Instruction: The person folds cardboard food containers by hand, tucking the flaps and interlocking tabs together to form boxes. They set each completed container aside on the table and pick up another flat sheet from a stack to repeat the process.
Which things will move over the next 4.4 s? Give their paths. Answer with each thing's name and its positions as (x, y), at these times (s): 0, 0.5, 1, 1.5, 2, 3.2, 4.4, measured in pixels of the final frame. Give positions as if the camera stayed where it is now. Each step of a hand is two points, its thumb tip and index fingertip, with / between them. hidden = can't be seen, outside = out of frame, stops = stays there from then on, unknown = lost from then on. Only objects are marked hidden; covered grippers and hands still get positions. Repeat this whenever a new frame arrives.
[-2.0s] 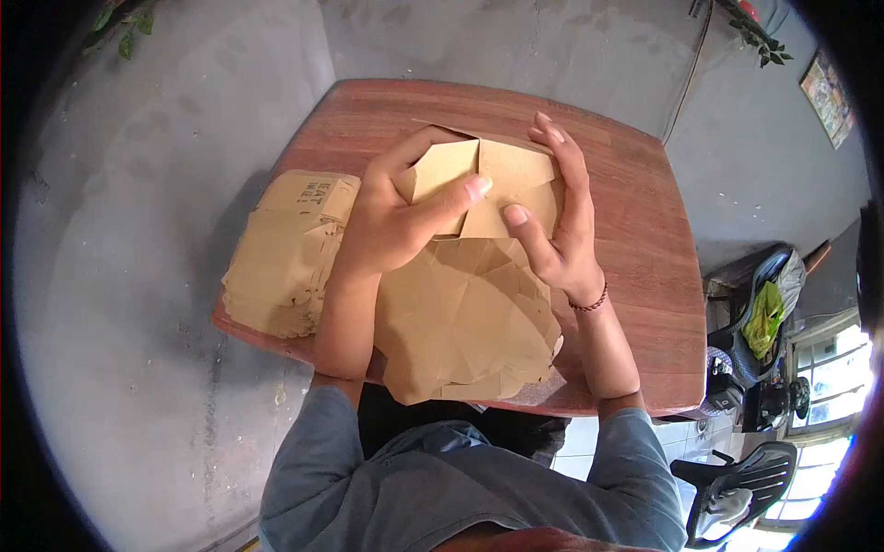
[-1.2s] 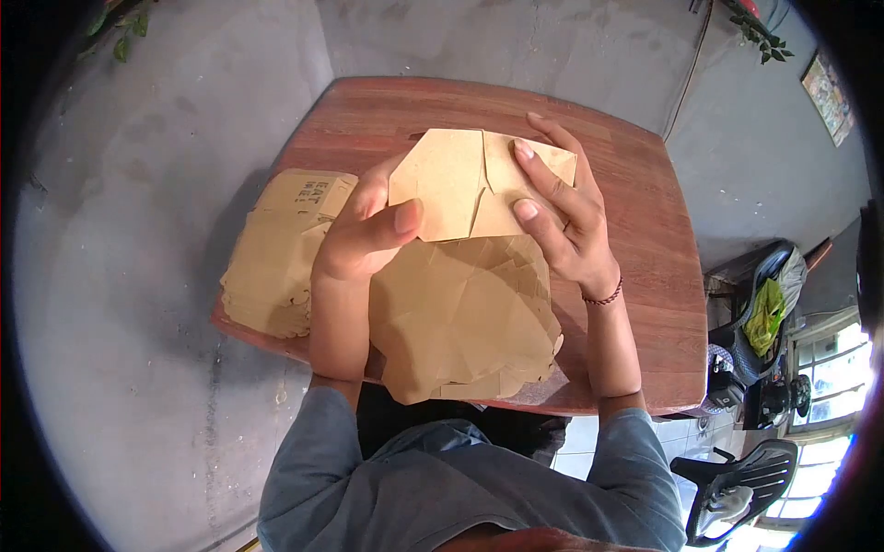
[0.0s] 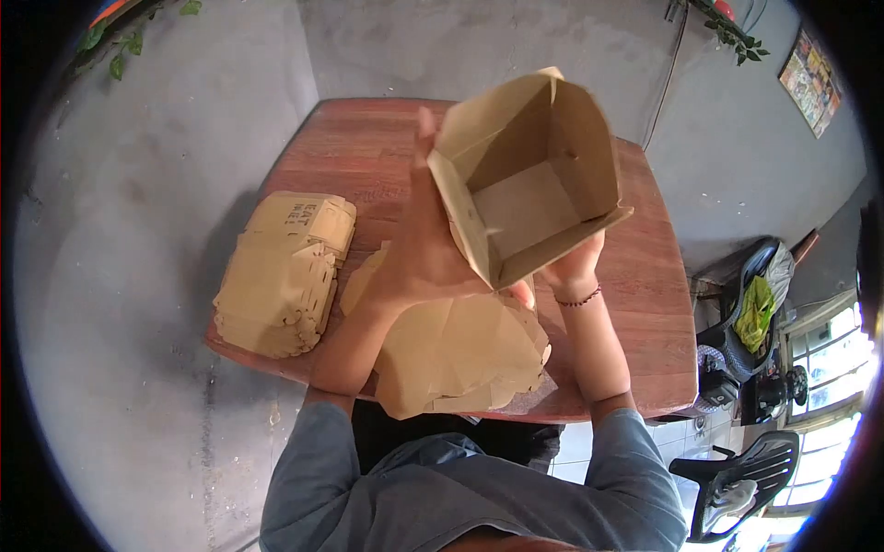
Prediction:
brown cardboard food container: (528, 182) (539, 210) (567, 229) (565, 235) (562, 236) (551, 204) (517, 188)
left hand: (525, 304)/(453, 126) (507, 286)/(486, 176) (528, 295)/(525, 193) (526, 304)/(535, 201) (515, 316)/(519, 176) (526, 314)/(461, 170) (504, 278)/(441, 121)
right hand: (625, 185)/(555, 128) (651, 244)/(597, 185) unknown

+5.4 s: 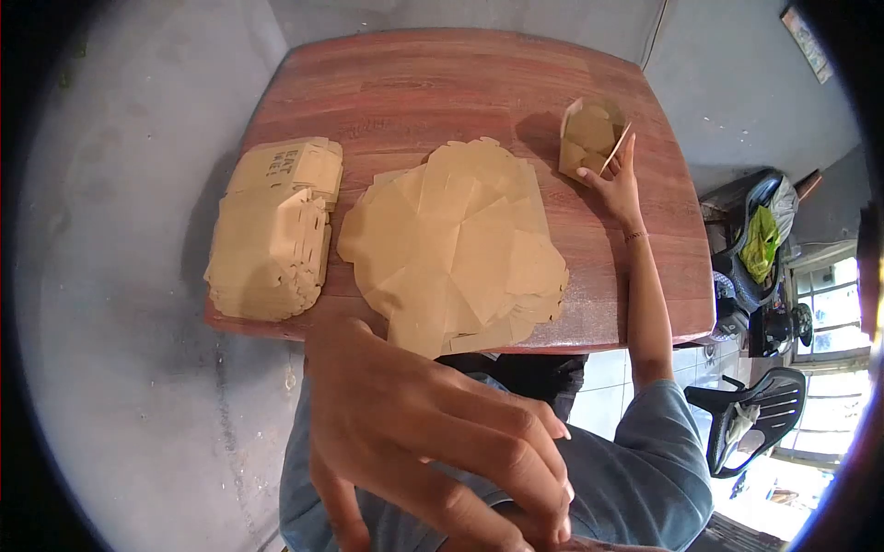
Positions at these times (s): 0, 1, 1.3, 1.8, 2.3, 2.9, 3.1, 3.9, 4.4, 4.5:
brown cardboard food container: (591, 139) (631, 118) stops
brown cardboard food container: (449, 248) (449, 248) (449, 248) (449, 248) (442, 256) (501, 40) (506, 42) (495, 91) (496, 100) (484, 101)
left hand: (373, 549)/(490, 549) (458, 258)/(449, 204) (457, 200)/(444, 145) (450, 202)/(431, 141) (430, 196)/(405, 137) (312, 91)/(255, 45) (368, 108)/(338, 59) (354, 119)/(318, 59) (439, 133)/(428, 61) (400, 111)/(416, 47)
right hand: (581, 171)/(632, 134) (495, 316)/(443, 260) (499, 316)/(445, 260) (488, 321)/(439, 267) (488, 303)/(468, 284) (645, 87)/(632, 82) (638, 80)/(629, 70) (596, 105)/(590, 90) (559, 163)/(554, 131) (545, 191)/(542, 149)

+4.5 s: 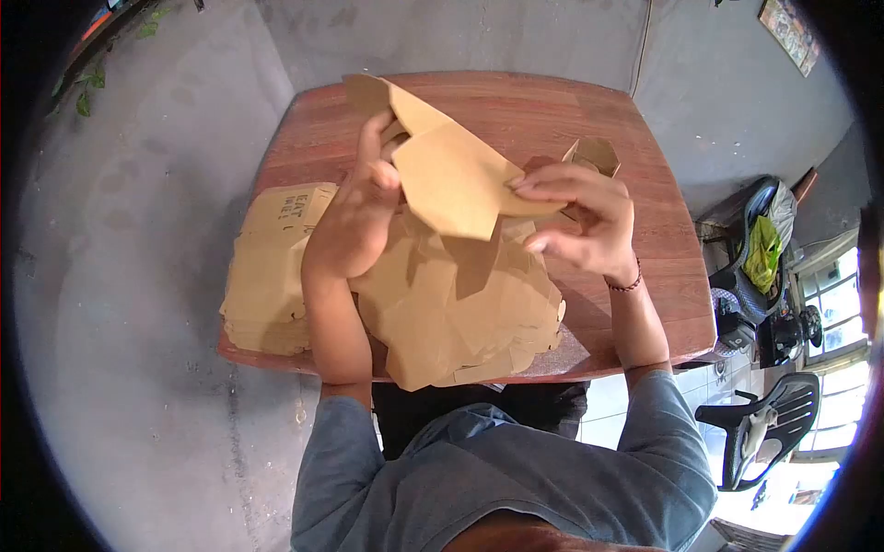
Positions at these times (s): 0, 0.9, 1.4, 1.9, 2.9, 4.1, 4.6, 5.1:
brown cardboard food container: (456, 166) (478, 161) (470, 159) (472, 158) (498, 150) (479, 187) (484, 198) (482, 199)
left hand: (394, 174)/(409, 108) (472, 202)/(465, 146) (461, 190)/(453, 128) (470, 195)/(463, 133) (489, 222)/(480, 140) (486, 221)/(468, 161) (489, 237)/(477, 163) (490, 249)/(473, 172)
right hand: (525, 231)/(521, 193) (512, 218)/(508, 180) (511, 232)/(493, 198) (512, 236)/(498, 201) (511, 209)/(504, 172) (535, 221)/(515, 192) (519, 231)/(506, 205) (512, 230)/(514, 211)

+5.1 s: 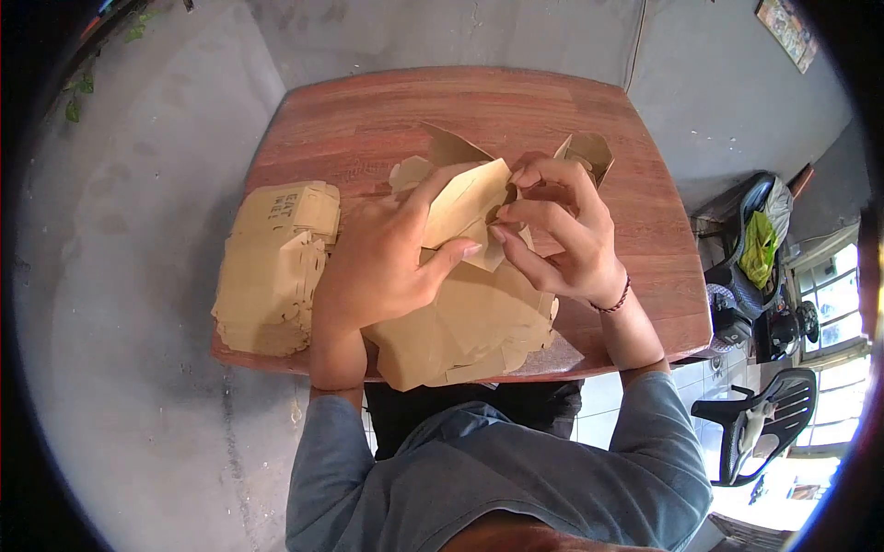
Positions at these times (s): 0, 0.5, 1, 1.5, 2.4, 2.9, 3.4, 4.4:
brown cardboard food container: (467, 200) (453, 168) (457, 164) (454, 196) (456, 220) (464, 223) (476, 212) (479, 201)
left hand: (478, 250)/(460, 170) (465, 200)/(427, 128) (460, 187)/(422, 127) (327, 239)/(391, 181) (339, 264)/(455, 161) (355, 278)/(449, 193) (363, 275)/(467, 202) (281, 222)/(441, 159)
right hand: (501, 229)/(503, 210) (483, 242)/(485, 170) (485, 231)/(489, 170) (504, 259)/(491, 199) (522, 285)/(493, 245) (518, 284)/(486, 237) (493, 278)/(482, 220) (492, 274)/(513, 183)

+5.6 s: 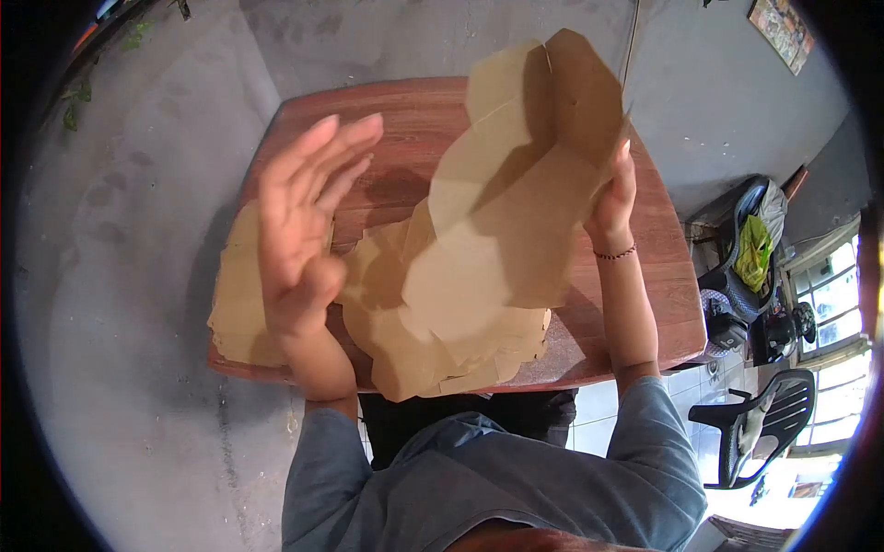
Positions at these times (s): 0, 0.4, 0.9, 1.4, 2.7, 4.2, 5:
brown cardboard food container: (518, 193) (544, 218) (506, 137) (443, 116) (458, 136) (492, 148) (467, 138)
left hand: (314, 302)/(339, 115) (452, 250)/(472, 152) (446, 190)/(418, 180) (384, 164)/(367, 152) (401, 174)/(361, 147) (431, 204)/(394, 157) (448, 223)/(446, 192)
right hand: (613, 143)/(573, 120) (581, 149)/(548, 128) (542, 158)/(521, 135) (705, 378)/(728, 308) (540, 172)/(554, 120) (523, 197)/(535, 173) (499, 216)/(524, 217)

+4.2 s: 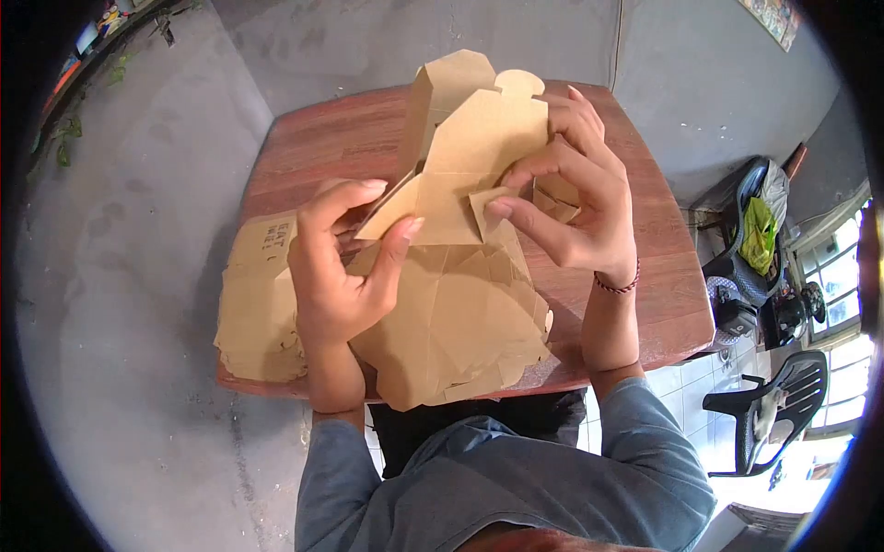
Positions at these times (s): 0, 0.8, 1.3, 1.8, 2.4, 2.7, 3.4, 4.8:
brown cardboard food container: (467, 159) (441, 151) (442, 146) (422, 159) (441, 154) (421, 180) (487, 138) (448, 159)
left hand: (410, 222)/(366, 179) (429, 238)/(425, 208) (424, 237)/(415, 219) (398, 244)/(386, 233) (390, 241)/(389, 235) (367, 251)/(371, 229) (396, 221)/(260, 130) (380, 218)/(301, 126)
right hand: (505, 206)/(515, 181) (479, 229)/(505, 228) (472, 228)/(498, 223) (479, 246)/(468, 158) (489, 224)/(474, 192) (474, 255)/(456, 237) (475, 211)/(480, 186) (460, 216)/(469, 210)

